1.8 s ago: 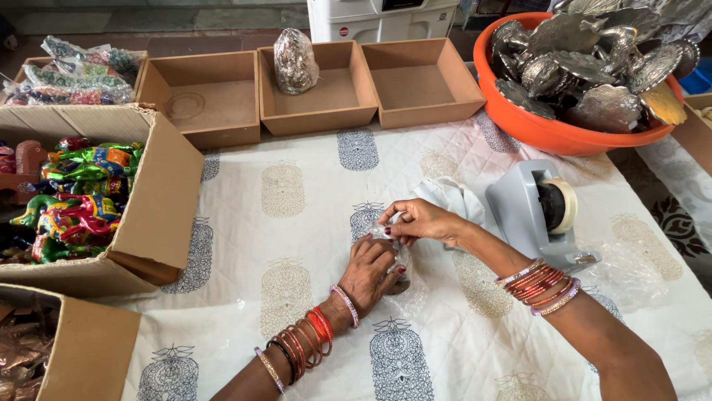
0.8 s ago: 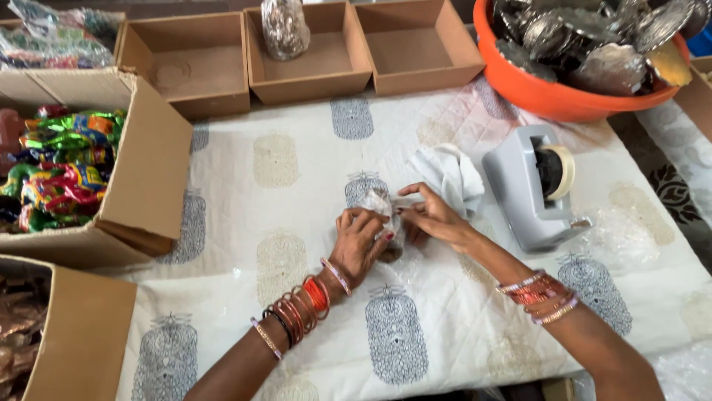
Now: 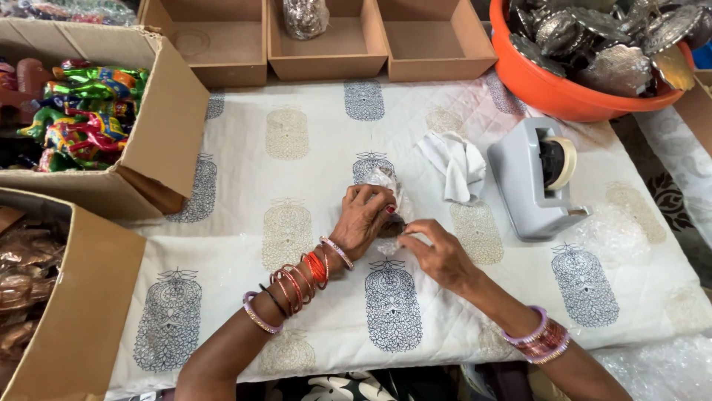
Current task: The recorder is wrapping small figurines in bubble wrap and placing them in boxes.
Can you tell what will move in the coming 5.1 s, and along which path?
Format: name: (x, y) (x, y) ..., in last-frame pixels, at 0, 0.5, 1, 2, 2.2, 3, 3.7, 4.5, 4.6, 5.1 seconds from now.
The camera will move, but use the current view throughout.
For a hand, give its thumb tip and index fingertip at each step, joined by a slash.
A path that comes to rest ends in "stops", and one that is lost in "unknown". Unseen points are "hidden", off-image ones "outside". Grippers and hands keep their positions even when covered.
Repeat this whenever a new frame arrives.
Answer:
small metallic figurine in bubble wrap: (386, 207) (385, 204) (385, 196) (393, 195) (393, 196) (387, 195) (393, 192) (390, 197) (392, 196) (396, 193)
left hand: (391, 211)/(393, 204) (398, 252)/(398, 208) (376, 216)/(391, 192) (370, 211)/(386, 184) (357, 212)/(384, 179) (378, 231)/(392, 187) (376, 211)/(387, 184) (374, 214)/(401, 198) (373, 215)/(401, 198) (392, 221)/(407, 199)
right hand: (405, 248)/(401, 241) (398, 226)/(403, 221) (388, 226)/(397, 200) (397, 231)/(389, 214) (397, 233)/(389, 212) (391, 218)/(398, 218) (395, 232)/(384, 212) (417, 221)/(417, 215) (418, 222)/(417, 216) (411, 218)/(428, 201)

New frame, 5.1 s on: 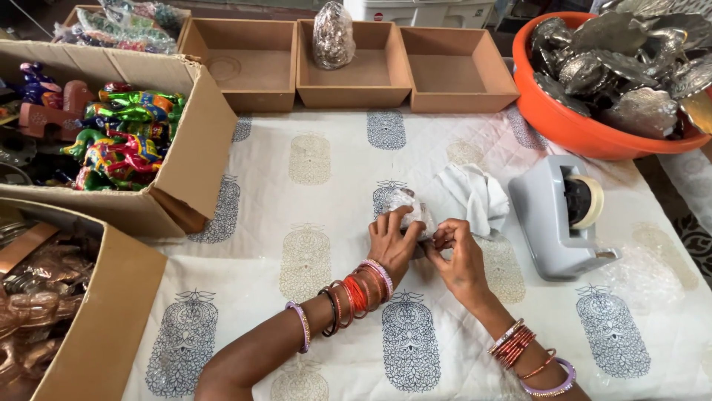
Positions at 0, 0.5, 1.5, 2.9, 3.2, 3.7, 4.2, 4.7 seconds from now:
small metallic figurine in bubble wrap: (412, 219) (406, 216) (404, 220) (402, 222) (401, 223) (402, 224) (399, 223) (394, 233)
left hand: (406, 247)/(422, 226) (401, 249)/(420, 216) (388, 241)/(388, 232) (387, 275)/(398, 249) (388, 269)/(388, 254) (383, 231)/(369, 225) (389, 241)/(378, 237) (396, 255)/(372, 220)
right hand: (426, 245)/(443, 229) (424, 241)/(434, 226) (425, 251)/(408, 232) (421, 249)/(421, 228) (423, 250)/(410, 232) (422, 249)/(410, 244) (415, 261)/(406, 258) (408, 267)/(405, 260)

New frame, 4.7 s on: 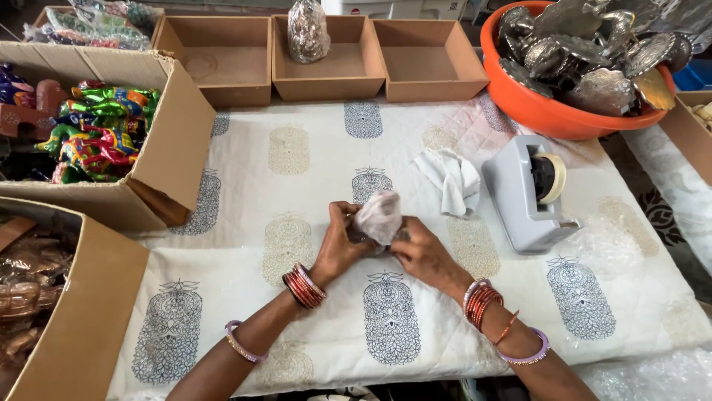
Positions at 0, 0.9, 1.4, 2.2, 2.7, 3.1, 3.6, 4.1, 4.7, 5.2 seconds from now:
small metallic figurine in bubble wrap: (378, 221) (379, 227) (382, 227) (373, 227) (373, 226) (374, 226) (375, 226) (387, 218) (360, 190) (372, 194)
left hand: (381, 241)/(356, 209) (391, 261)/(357, 223) (368, 240)/(366, 237) (375, 264)/(381, 254) (377, 270)/(396, 240) (392, 285)/(394, 240) (392, 283)/(405, 262) (400, 240)/(408, 205) (372, 167)/(352, 149) (379, 204)/(375, 180)
right hand: (393, 253)/(390, 245) (397, 248)/(399, 238) (405, 242)/(402, 234) (391, 264)/(382, 242) (396, 256)/(381, 244) (407, 244)/(394, 236) (400, 235)/(399, 229) (403, 232)/(400, 224) (382, 196)/(385, 192) (388, 195)/(391, 180)

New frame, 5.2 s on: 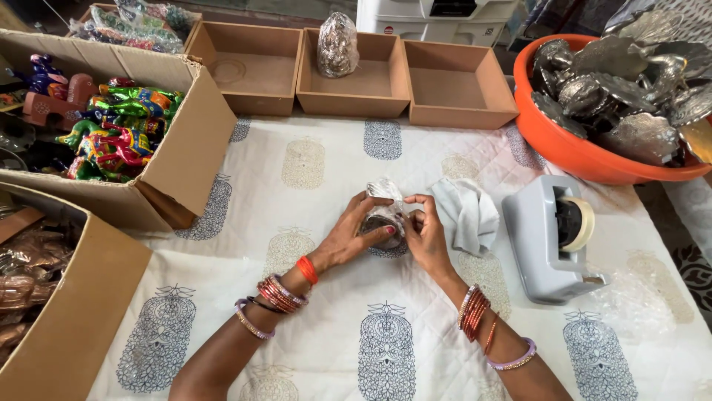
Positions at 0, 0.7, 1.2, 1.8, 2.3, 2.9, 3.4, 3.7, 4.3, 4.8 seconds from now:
left hand: (390, 230)/(389, 203) (378, 227)/(383, 221) (374, 226)/(382, 221) (360, 208)/(368, 196) (375, 227)/(391, 207) (382, 221)/(394, 207) (378, 227)/(392, 215) (383, 228)/(392, 214) (399, 220)/(401, 214) (398, 221)/(400, 215)
right hand: (400, 220)/(405, 205) (403, 233)/(394, 224) (404, 231)/(398, 221) (398, 236)/(395, 230) (396, 241)/(389, 222) (402, 237)/(393, 223) (400, 249)/(411, 224) (408, 242)/(411, 235) (400, 230)/(413, 212) (380, 254)/(383, 240)

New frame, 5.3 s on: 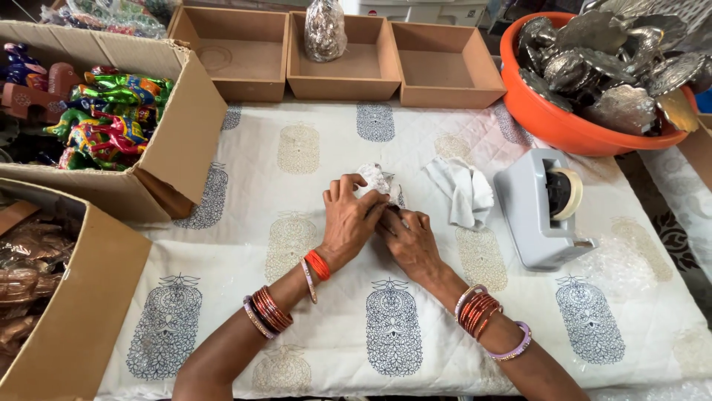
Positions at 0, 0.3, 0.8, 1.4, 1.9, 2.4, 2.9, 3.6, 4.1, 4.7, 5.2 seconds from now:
small metallic figurine in bubble wrap: (378, 194) (380, 196) (382, 198) (384, 202) (380, 215) (394, 218) (396, 219) (400, 226) (407, 230) (405, 244) (407, 241)
left hand: (383, 207)/(382, 199) (372, 214)/(380, 198) (374, 244)/(365, 218) (369, 230)/(363, 220) (353, 227)/(350, 218) (373, 232)/(372, 219) (376, 230)/(374, 214) (384, 234)/(386, 215) (382, 227)/(385, 209) (390, 252)/(399, 223) (392, 243)/(403, 217)
right hand: (390, 234)/(381, 226) (391, 224)/(414, 200) (378, 237)/(389, 229) (377, 247)/(390, 236) (397, 244)/(403, 234) (391, 238)/(395, 225) (405, 235)/(402, 228) (408, 247)/(403, 237) (451, 265)/(446, 263) (431, 270)/(433, 253) (397, 279)/(404, 261)

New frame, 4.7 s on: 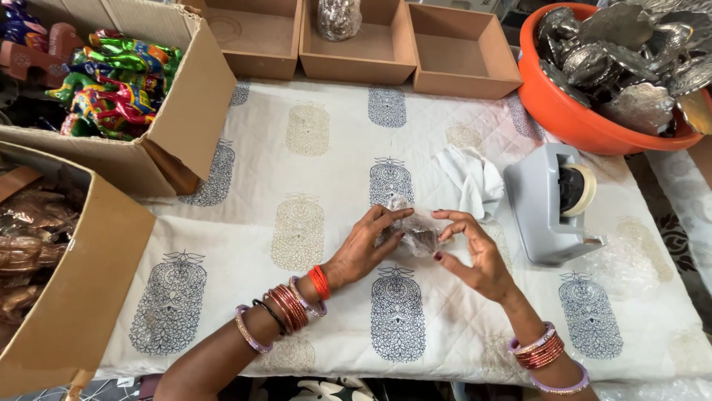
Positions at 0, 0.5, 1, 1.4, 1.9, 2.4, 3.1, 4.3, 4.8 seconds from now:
left hand: (399, 237)/(410, 209) (400, 228)/(414, 203) (405, 261)/(421, 203) (397, 247)/(418, 200) (396, 248)/(418, 199) (402, 247)/(418, 213) (408, 232)/(409, 220) (411, 221)/(410, 201) (412, 218)/(410, 200)
right hand: (440, 258)/(443, 241) (403, 265)/(412, 247) (416, 234)/(432, 215) (405, 252)/(415, 239) (410, 237)/(420, 222) (418, 243)/(438, 241) (418, 221)/(443, 196) (424, 230)/(427, 226) (422, 222)/(434, 183)

